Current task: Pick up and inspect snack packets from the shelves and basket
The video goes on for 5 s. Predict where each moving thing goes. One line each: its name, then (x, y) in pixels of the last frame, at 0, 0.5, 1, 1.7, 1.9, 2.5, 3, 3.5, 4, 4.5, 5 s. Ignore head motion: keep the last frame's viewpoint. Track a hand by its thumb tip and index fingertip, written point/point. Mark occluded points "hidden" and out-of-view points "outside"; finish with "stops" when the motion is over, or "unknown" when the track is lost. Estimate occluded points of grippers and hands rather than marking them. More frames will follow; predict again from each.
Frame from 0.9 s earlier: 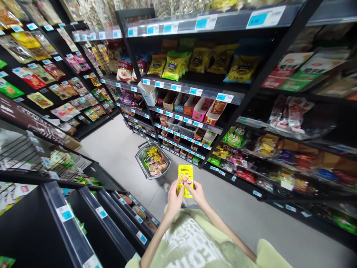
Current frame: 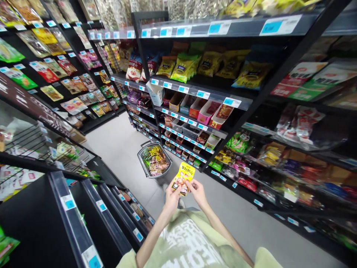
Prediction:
yellow snack packet: (184, 179) (187, 180) (187, 181) (187, 181) (187, 180) (186, 182) (191, 184) (191, 185) stops
left hand: (182, 186)/(178, 176) (186, 188)/(183, 181) (181, 184)/(182, 182) (181, 184)/(181, 180) (183, 185)/(182, 180) (185, 189)/(186, 184) (195, 203)/(200, 205) (193, 204)/(198, 208) stops
right hand: (187, 182)/(190, 189) (191, 182)/(195, 182) (193, 181)/(195, 181) (193, 181)/(195, 181) (192, 182)/(193, 179) (190, 182)/(186, 178) (192, 182)/(189, 183) (192, 182)/(190, 183) (195, 180)/(190, 183) (197, 178)/(192, 181) (198, 178)/(192, 181)

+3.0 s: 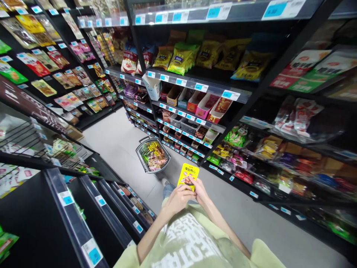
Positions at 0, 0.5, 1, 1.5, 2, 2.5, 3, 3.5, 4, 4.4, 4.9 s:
left hand: (192, 197)/(198, 198) (190, 197)/(195, 201) (188, 196)/(192, 200) (189, 196)/(193, 201) (188, 197)/(193, 201) (187, 197)/(192, 203) (187, 198)/(192, 204) (190, 194)/(197, 194) (182, 181)/(181, 176) (187, 184)/(187, 182) (190, 184)/(188, 185)
right hand: (189, 176)/(186, 177) (190, 176)/(187, 177) (192, 174)/(187, 177) (194, 172)/(190, 175) (195, 172)/(190, 175) (196, 173)/(192, 175) (196, 173)/(192, 175) (196, 172)/(190, 175) (192, 176)/(192, 171) (196, 174)/(194, 173) (194, 170)/(193, 172)

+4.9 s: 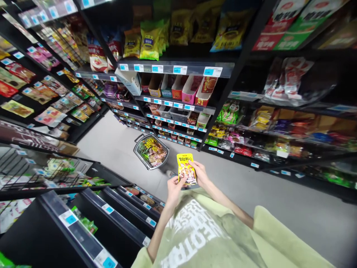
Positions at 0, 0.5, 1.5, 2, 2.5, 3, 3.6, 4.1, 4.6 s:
yellow snack packet: (187, 170) (181, 169) (158, 162) (142, 149) (152, 138) (158, 132) (159, 133) hidden hidden
left hand: (187, 177)/(186, 177) (181, 176)/(181, 180) (152, 163)/(154, 165) (133, 167)/(135, 166) (132, 166)/(134, 166) (144, 157)/(143, 157) (139, 149)/(137, 148) stops
right hand: (189, 162)/(189, 164) (182, 161)/(181, 162) (162, 160)/(163, 160) (141, 149)/(146, 148) unknown

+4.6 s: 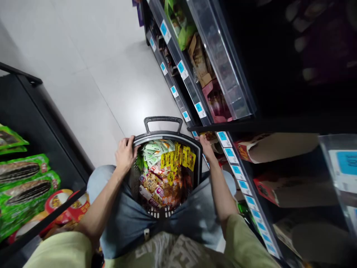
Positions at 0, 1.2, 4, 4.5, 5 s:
yellow snack packet: (189, 158) (188, 148) hidden hidden hidden

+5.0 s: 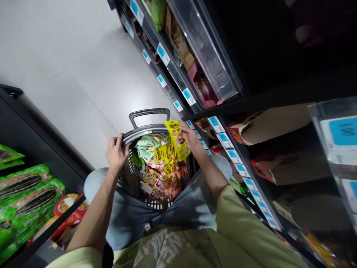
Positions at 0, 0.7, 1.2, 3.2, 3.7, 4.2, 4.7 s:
yellow snack packet: hidden (162, 135) (163, 137) hidden (201, 136) (199, 130) (197, 126)

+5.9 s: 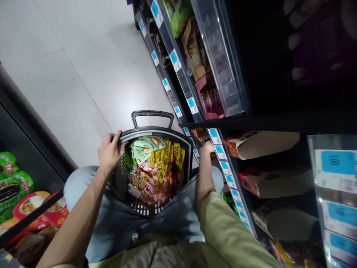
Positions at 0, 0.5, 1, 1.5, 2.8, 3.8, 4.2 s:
yellow snack packet: (179, 155) (179, 155) (179, 155) (179, 155) (186, 154) (172, 144) (171, 145)

